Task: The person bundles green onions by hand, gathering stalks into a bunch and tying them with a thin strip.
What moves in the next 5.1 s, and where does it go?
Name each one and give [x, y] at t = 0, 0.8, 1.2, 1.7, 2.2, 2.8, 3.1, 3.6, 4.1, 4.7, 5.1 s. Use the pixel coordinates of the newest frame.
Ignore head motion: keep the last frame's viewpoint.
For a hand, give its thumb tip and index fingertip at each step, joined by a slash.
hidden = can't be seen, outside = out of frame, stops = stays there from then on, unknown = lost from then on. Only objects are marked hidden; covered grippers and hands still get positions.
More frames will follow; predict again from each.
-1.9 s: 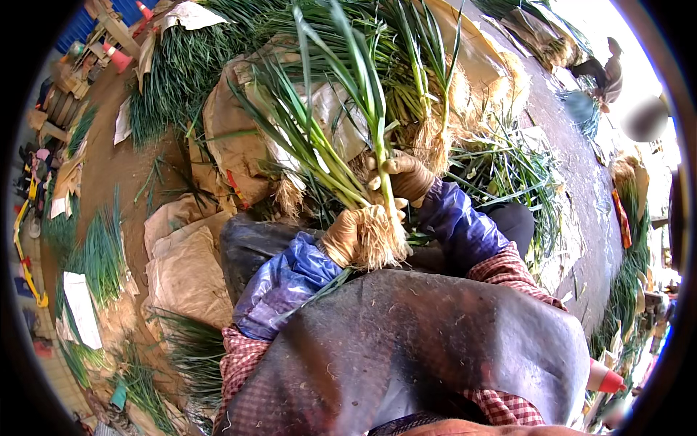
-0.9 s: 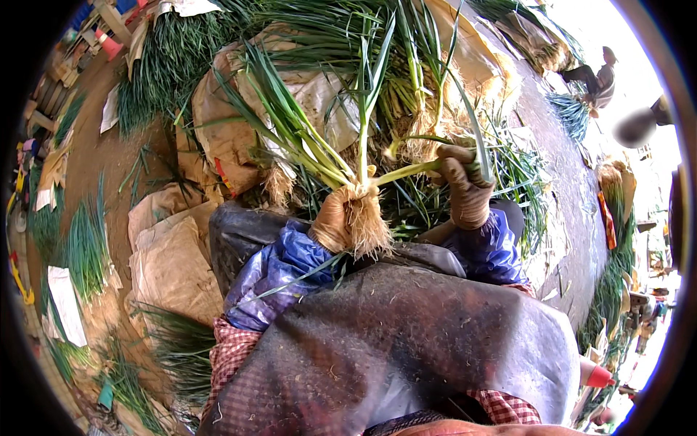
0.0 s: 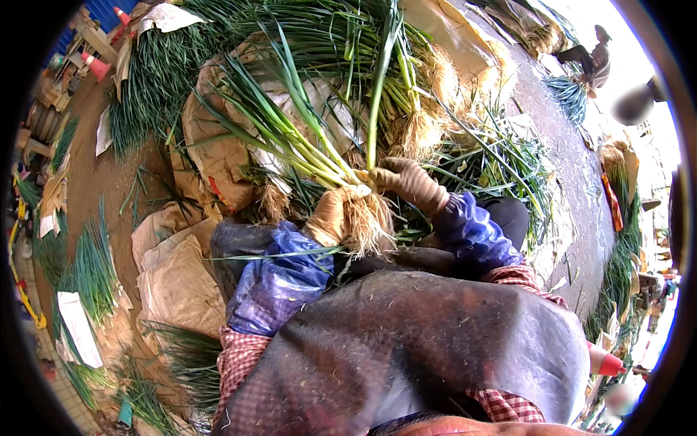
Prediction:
single green onion: [375, 114] [355, 135] [359, 139] [368, 135] [396, 134] [359, 124] [401, 116] [389, 125] [379, 132] [390, 126] [364, 119]
left hand: [360, 190]/[364, 176] [358, 203]/[360, 192] [360, 204]/[362, 192] [379, 215]/[385, 206] [365, 208]/[364, 199] [356, 193]/[355, 180] [364, 202]/[363, 192] [361, 203]/[363, 191] [362, 200]/[366, 196] [363, 197]/[370, 185] [351, 180]/[363, 168]
right hand: [376, 163]/[376, 170] [397, 123]/[391, 134] [391, 131]/[387, 137] [374, 135]/[367, 144] [416, 130]/[409, 134] [467, 137]/[460, 132] [385, 145]/[381, 152] [374, 165]/[381, 169] [365, 198]/[383, 192] [372, 213]/[390, 202] [378, 251]/[381, 243]

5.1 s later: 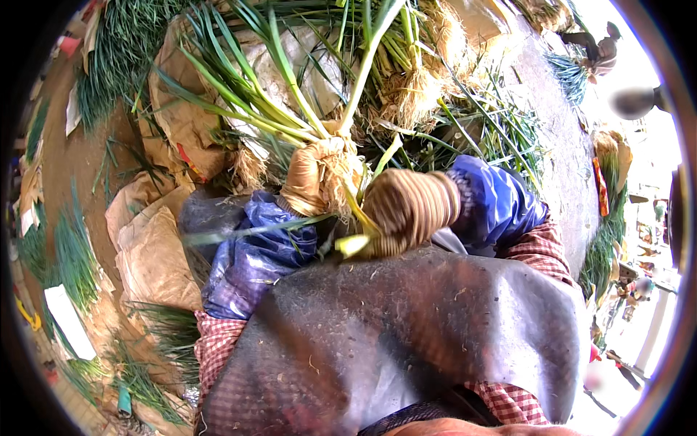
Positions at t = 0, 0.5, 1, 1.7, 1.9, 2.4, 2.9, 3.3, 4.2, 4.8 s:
bunch of green onions: [289, 118] [303, 123] [279, 115] [302, 120] [303, 123] [306, 116] [298, 114] [299, 115] [298, 123] [293, 122]
left hand: [337, 145]/[350, 131] [348, 167]/[363, 155] [330, 154]/[343, 122] [353, 170]/[360, 147] [353, 166]/[359, 147] [359, 158]/[365, 155] [348, 156]/[351, 150] [369, 167]/[370, 150] [353, 151]/[353, 139] [335, 148]/[340, 134]
right hand: [371, 232]/[373, 221] [351, 153]/[347, 150] [405, 82]/[418, 88] [389, 69]/[384, 82] [400, 80]/[393, 87] [393, 127]/[388, 133] [397, 103]/[406, 108] [366, 53]/[365, 68] [512, 98]/[508, 69] [379, 200]/[371, 198]

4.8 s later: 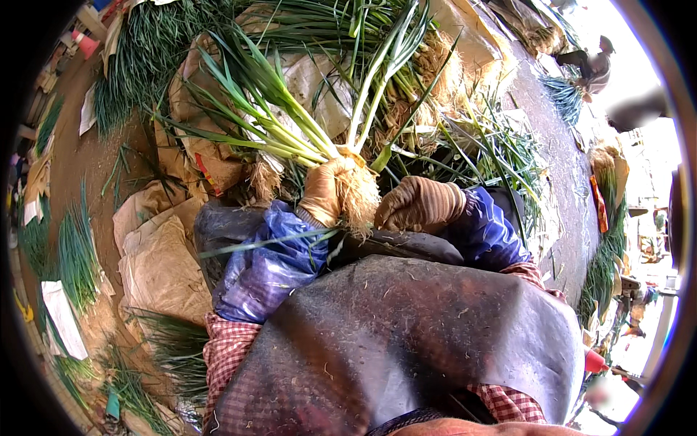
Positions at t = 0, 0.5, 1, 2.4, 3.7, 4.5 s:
bunch of green onions: [310, 138] [317, 141] [316, 140] [294, 136] [276, 162] [285, 166]
left hand: [347, 164]/[352, 152] [357, 176]/[369, 169] [346, 172]/[363, 155] [330, 176]/[342, 152] [306, 211]/[319, 181] [330, 199]/[342, 171]
right hand: [386, 210]/[379, 209] [359, 130]/[353, 131] [374, 157]/[364, 158] [426, 109]/[435, 111] [413, 80]/[414, 72] [389, 115]/[372, 122]

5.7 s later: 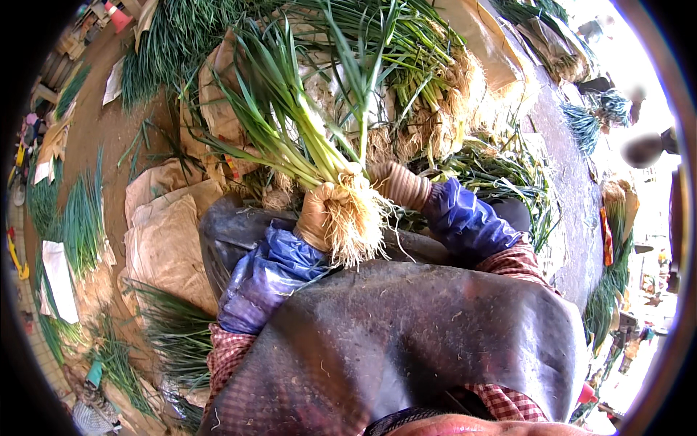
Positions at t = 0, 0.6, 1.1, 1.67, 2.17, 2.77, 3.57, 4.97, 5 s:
bunch of green onions: [316, 153] [320, 151] [330, 154] [337, 155] [329, 154] [301, 128] [324, 125] [335, 146] [338, 143]
single green onion: [363, 120] [376, 102] [390, 111] [358, 118] [346, 118] hidden hidden hidden hidden
left hand: [345, 189]/[358, 172] [353, 188]/[366, 173] [355, 199]/[377, 184] [356, 201]/[378, 186] [345, 193]/[376, 171] [315, 193]/[352, 162] [343, 180]/[370, 155] [352, 185]/[374, 173] [351, 183]/[375, 170]
right hand: [367, 191]/[359, 189] [366, 145]/[362, 144] [403, 91]/[370, 97] [376, 184]/[379, 181] [389, 217]/[386, 212] [398, 169]/[391, 159] [398, 99]/[409, 81] [402, 97]/[397, 99] [406, 100]/[403, 101]

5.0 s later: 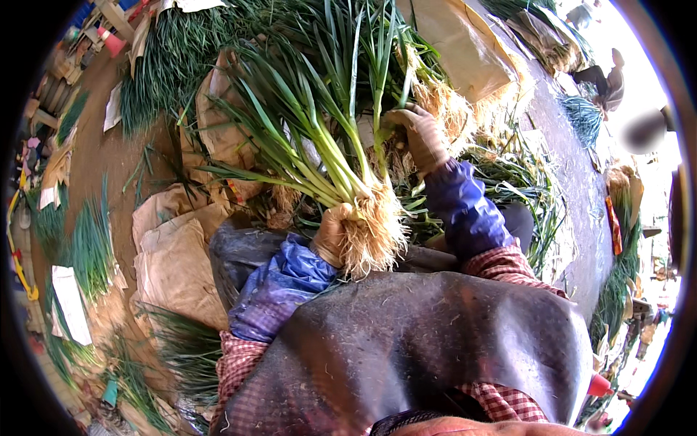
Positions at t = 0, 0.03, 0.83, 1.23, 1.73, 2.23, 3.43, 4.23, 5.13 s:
bunch of green onions: [332, 169] [334, 166] [335, 169] [325, 162] [318, 159] [324, 166] [305, 156] [320, 164] [323, 167]
left hand: [351, 206]/[372, 192] [350, 205]/[373, 189] [339, 210]/[376, 190] [328, 201]/[361, 179] [323, 202]/[361, 177] [336, 199]/[359, 185] [335, 216]/[363, 187] [348, 203]/[367, 184] [345, 211]/[369, 193]
right hand: [394, 112]/[390, 114] [399, 116]/[395, 117] [367, 109]/[362, 115] [449, 147]/[439, 149] [478, 199]/[474, 201] [383, 190]/[379, 187] [406, 58]/[416, 63] [376, 100]/[375, 103] [369, 132]/[360, 131]

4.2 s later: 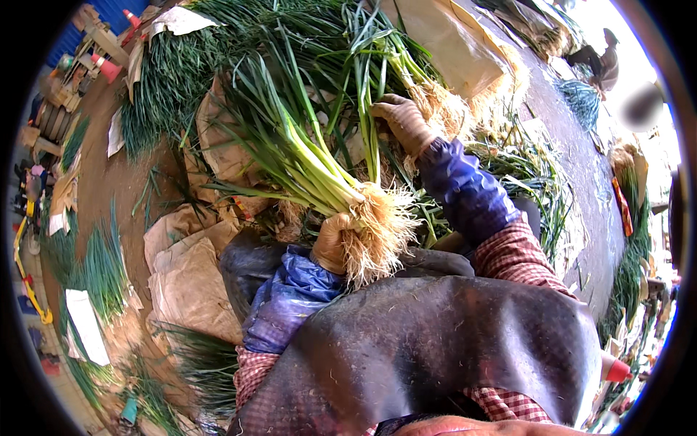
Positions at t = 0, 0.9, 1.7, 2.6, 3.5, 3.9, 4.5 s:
bunch of green onions: [321, 177] [325, 180] [311, 178] [315, 181] [274, 185] [316, 180] [323, 183]
left hand: [351, 212]/[369, 192] [349, 221]/[372, 201] [331, 221]/[356, 195] [330, 219]/[357, 196] [304, 220]/[338, 209] [342, 226]/[368, 206] [347, 228]/[370, 206]
right hand: [372, 108]/[371, 110] [368, 141]/[359, 140] [369, 137]/[359, 149] [398, 259]/[404, 253] [380, 181]/[368, 164] [411, 98]/[417, 83] [386, 191]/[387, 196]

